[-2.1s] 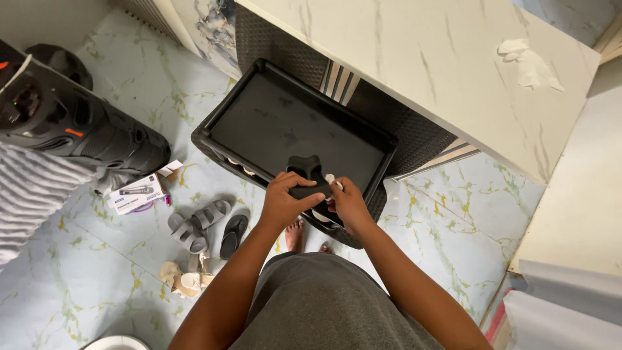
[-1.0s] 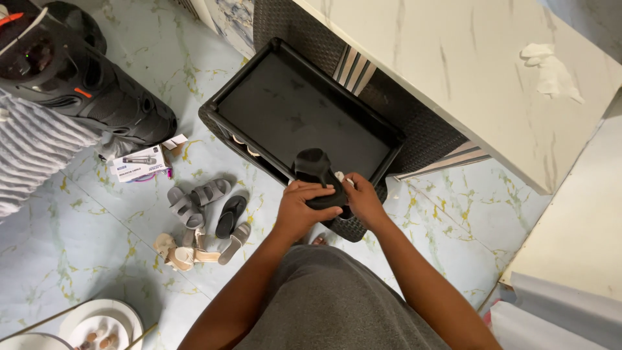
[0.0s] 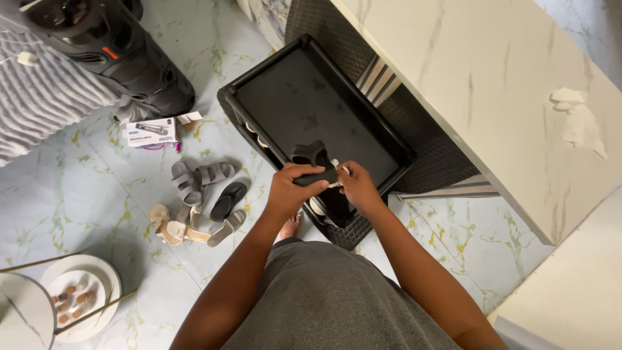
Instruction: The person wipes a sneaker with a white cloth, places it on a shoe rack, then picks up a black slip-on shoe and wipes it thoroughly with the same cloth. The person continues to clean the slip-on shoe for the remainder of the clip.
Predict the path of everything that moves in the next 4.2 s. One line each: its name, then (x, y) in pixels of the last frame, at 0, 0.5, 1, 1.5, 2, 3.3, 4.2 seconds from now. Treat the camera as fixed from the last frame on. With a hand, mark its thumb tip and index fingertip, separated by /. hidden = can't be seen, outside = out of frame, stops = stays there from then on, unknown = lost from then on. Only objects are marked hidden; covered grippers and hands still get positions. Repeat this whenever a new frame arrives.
left hand: (324, 185)/(320, 170) (330, 188)/(325, 173) (336, 199)/(332, 180) (325, 191)/(322, 174) (319, 184)/(318, 170) (324, 189)/(321, 173) (328, 181)/(325, 167)

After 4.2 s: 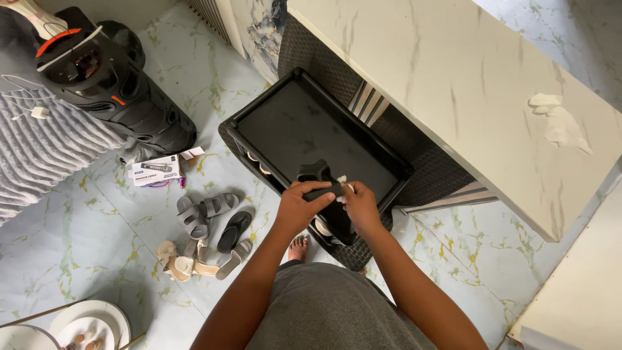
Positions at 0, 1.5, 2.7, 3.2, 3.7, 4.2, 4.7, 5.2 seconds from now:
black slip-on sandal: (319, 181) (311, 186) (310, 182) (311, 185) (310, 185) (311, 186) (305, 186) (301, 185)
crumpled white cloth: (344, 186) (334, 174) (331, 169) (334, 173) (333, 172) (332, 170) (327, 173) (321, 179)
left hand: (333, 199)/(329, 186) (332, 202)/(321, 184) (326, 193)/(316, 179) (329, 197)/(318, 181) (327, 197)/(318, 182) (329, 200)/(319, 184) (323, 198)/(315, 184) (316, 195)/(307, 179)
right hand: (342, 184)/(339, 190) (331, 173)/(331, 179) (329, 169)/(328, 173) (332, 172)/(333, 178) (330, 172)/(332, 179) (329, 171)/(330, 177) (326, 174)/(327, 178) (320, 178)/(320, 186)

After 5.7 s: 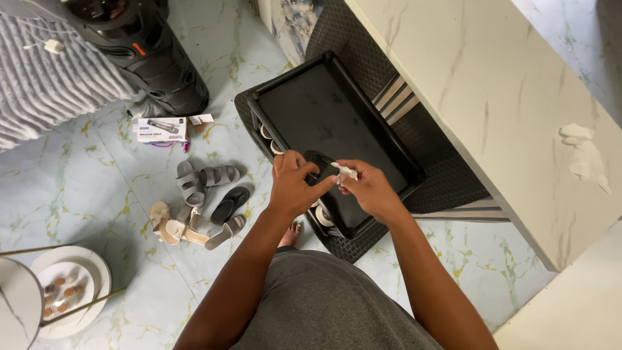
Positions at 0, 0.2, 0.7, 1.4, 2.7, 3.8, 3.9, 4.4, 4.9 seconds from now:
black slip-on sandal: (320, 169) (328, 172) (333, 172) (335, 165) (343, 160) (331, 161) stops
crumpled white cloth: (344, 172) (348, 163) (349, 159) (348, 146) (368, 147) (343, 158) (351, 156) (351, 152) (354, 152)
left hand: (334, 183)/(316, 174) (339, 182)/(324, 179) (342, 186)/(324, 181) (341, 194)/(334, 135) (351, 164)/(331, 149) (326, 172)/(322, 150) (329, 174)/(324, 151) stops
right hand: (337, 176)/(334, 166) (347, 163)/(342, 166) (348, 160)/(349, 167) (347, 150)/(355, 148) (370, 146)/(372, 149) (338, 162)/(342, 160) (348, 157)/(350, 156) (349, 153)/(349, 152) (353, 154)/(354, 154)

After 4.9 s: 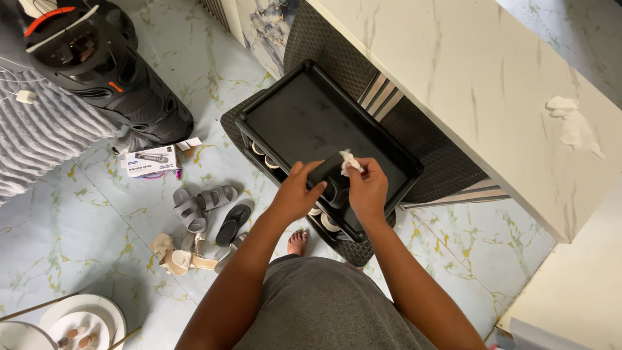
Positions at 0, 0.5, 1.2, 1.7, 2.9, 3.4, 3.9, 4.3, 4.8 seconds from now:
black slip-on sandal: (330, 179) (329, 179) (340, 187) (348, 188) (352, 183) (353, 188) (353, 183) (357, 182) (359, 183)
crumpled white cloth: (350, 161) (352, 164) (366, 166) (375, 164) (367, 181) (371, 178) (362, 182) (362, 177) (369, 174)
left hand: (325, 186)/(323, 162) (317, 181)/(317, 159) (329, 185)/(328, 171) (337, 186)/(330, 173) (346, 190)/(335, 174) (348, 204)/(336, 183) (351, 194)/(343, 168) (351, 194)/(346, 169) (353, 187)/(351, 166)
right hand: (349, 164)/(350, 163) (351, 166)/(351, 165) (366, 169)/(365, 168) (374, 165)/(374, 167) (364, 183)/(367, 185) (368, 183)/(369, 183) (358, 191)/(362, 182) (362, 179)/(365, 176) (366, 174)/(369, 173)

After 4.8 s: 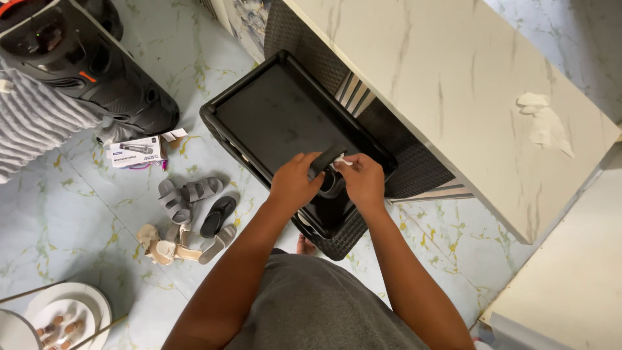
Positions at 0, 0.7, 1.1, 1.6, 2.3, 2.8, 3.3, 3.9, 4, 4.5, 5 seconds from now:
black slip-on sandal: (328, 171) (322, 171) (321, 176) (315, 175) (309, 173) (314, 170) stops
crumpled white cloth: (341, 161) (342, 168) (351, 172) (340, 162) (338, 162) (339, 163) (343, 160) (338, 162) (340, 161) (332, 163) (327, 165)
left hand: (323, 175)/(321, 153) (312, 176)/(316, 155) (307, 176)/(314, 157) (303, 174)/(303, 158) (298, 174)/(292, 166) (305, 172)/(297, 162) stops
right hand: (338, 162)/(342, 161) (341, 166)/(343, 169) (352, 168)/(354, 169) (337, 168)/(338, 162) (332, 158)/(332, 168) (336, 164)/(335, 161) (344, 161)/(345, 160) (336, 162)/(338, 160) (338, 162)/(343, 158) (328, 161)/(332, 161) (326, 164)/(332, 164)

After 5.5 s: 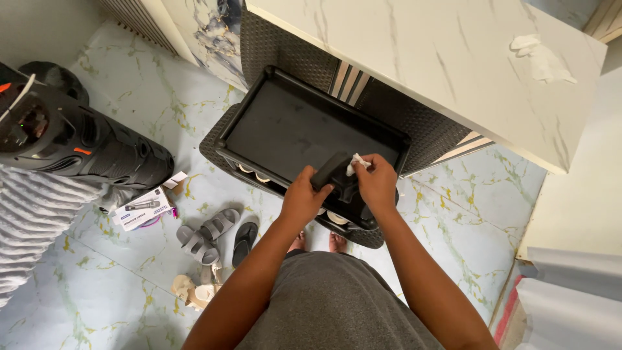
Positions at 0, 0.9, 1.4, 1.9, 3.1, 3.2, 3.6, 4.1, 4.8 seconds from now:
black slip-on sandal: (335, 175) (347, 182) (354, 178) stops
crumpled white cloth: (358, 163) (357, 163) (365, 160) (365, 159) (376, 160) (375, 159) (374, 163) stops
left hand: (331, 186)/(316, 180) (355, 184)/(348, 165) (364, 178)/(357, 162) (361, 174)/(354, 157) (365, 174)/(358, 156) (365, 173)/(358, 155) (364, 174)/(356, 156) (365, 173)/(358, 156) (360, 179)/(355, 159)
right hand: (355, 161)/(359, 162) (359, 161)/(358, 160) (364, 161)/(362, 157) (369, 165)/(365, 160) (375, 165)/(373, 160) (375, 165)/(373, 160) (375, 167)/(373, 163) (372, 167)/(369, 162) (368, 171)/(369, 167)

